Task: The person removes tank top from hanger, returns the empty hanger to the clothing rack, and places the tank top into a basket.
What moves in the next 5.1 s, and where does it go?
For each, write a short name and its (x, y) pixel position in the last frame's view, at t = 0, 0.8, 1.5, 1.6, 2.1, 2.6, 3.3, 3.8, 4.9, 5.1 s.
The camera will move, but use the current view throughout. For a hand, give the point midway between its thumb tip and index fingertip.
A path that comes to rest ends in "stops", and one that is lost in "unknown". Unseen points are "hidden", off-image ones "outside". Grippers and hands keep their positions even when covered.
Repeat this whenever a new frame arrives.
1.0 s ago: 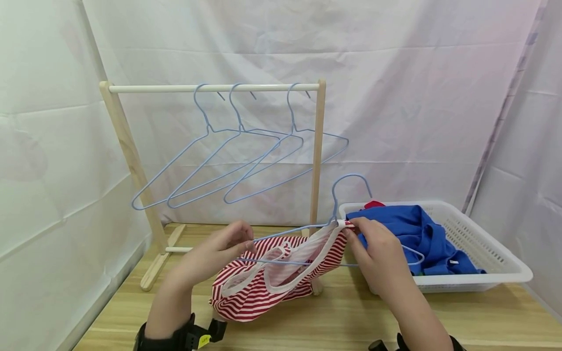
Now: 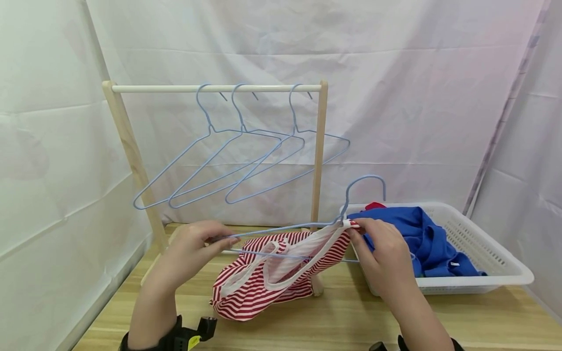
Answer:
light blue wire hanger: (330, 241) (318, 237) (300, 229) (296, 228) (288, 224) (277, 218) (262, 213) (250, 208) (222, 170) (212, 162)
left hand: (235, 242) (215, 225) (184, 228) (181, 228) (168, 228) (155, 226) (138, 225) (128, 222) (119, 212) (112, 213)
right hand: (352, 230) (350, 230) (347, 229) (347, 229) (347, 229) (348, 227) (347, 225) (351, 224) (325, 250) (324, 247)

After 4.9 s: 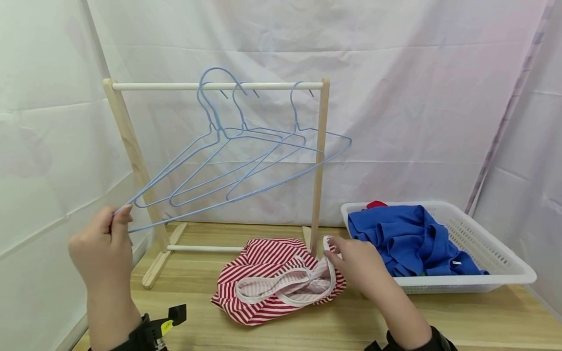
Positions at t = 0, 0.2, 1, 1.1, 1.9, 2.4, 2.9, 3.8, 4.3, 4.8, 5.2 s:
light blue wire hanger: (224, 170) (214, 161) (189, 149) (191, 148) (235, 154) (242, 152) (252, 151) (256, 149) (270, 156) (267, 156) (263, 154)
left hand: (122, 212) (114, 213) (99, 209) (106, 207) (164, 197) (177, 198) (192, 198) (201, 196) (212, 193) (210, 193) (205, 197)
right hand: (327, 248) (327, 246) (324, 247) (324, 248) (322, 250) (322, 251) (321, 252) (308, 257) stops

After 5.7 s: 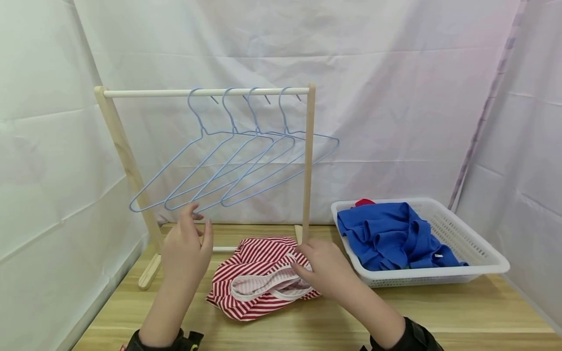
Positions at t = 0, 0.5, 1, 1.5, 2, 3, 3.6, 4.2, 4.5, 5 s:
red and white striped tank top: (265, 279) (265, 279) (267, 278) (267, 277) (267, 276) (268, 288) (279, 284) (296, 269) (313, 252) (348, 233)
left hand: (200, 213) (218, 227) (231, 237) (238, 241) (240, 241) (237, 243) (240, 249) (255, 243) (257, 244) (268, 244)
right hand: (293, 260) (279, 276) (269, 289) (267, 282) (263, 271) (276, 278) (297, 265) (323, 244) (333, 228) (375, 206)

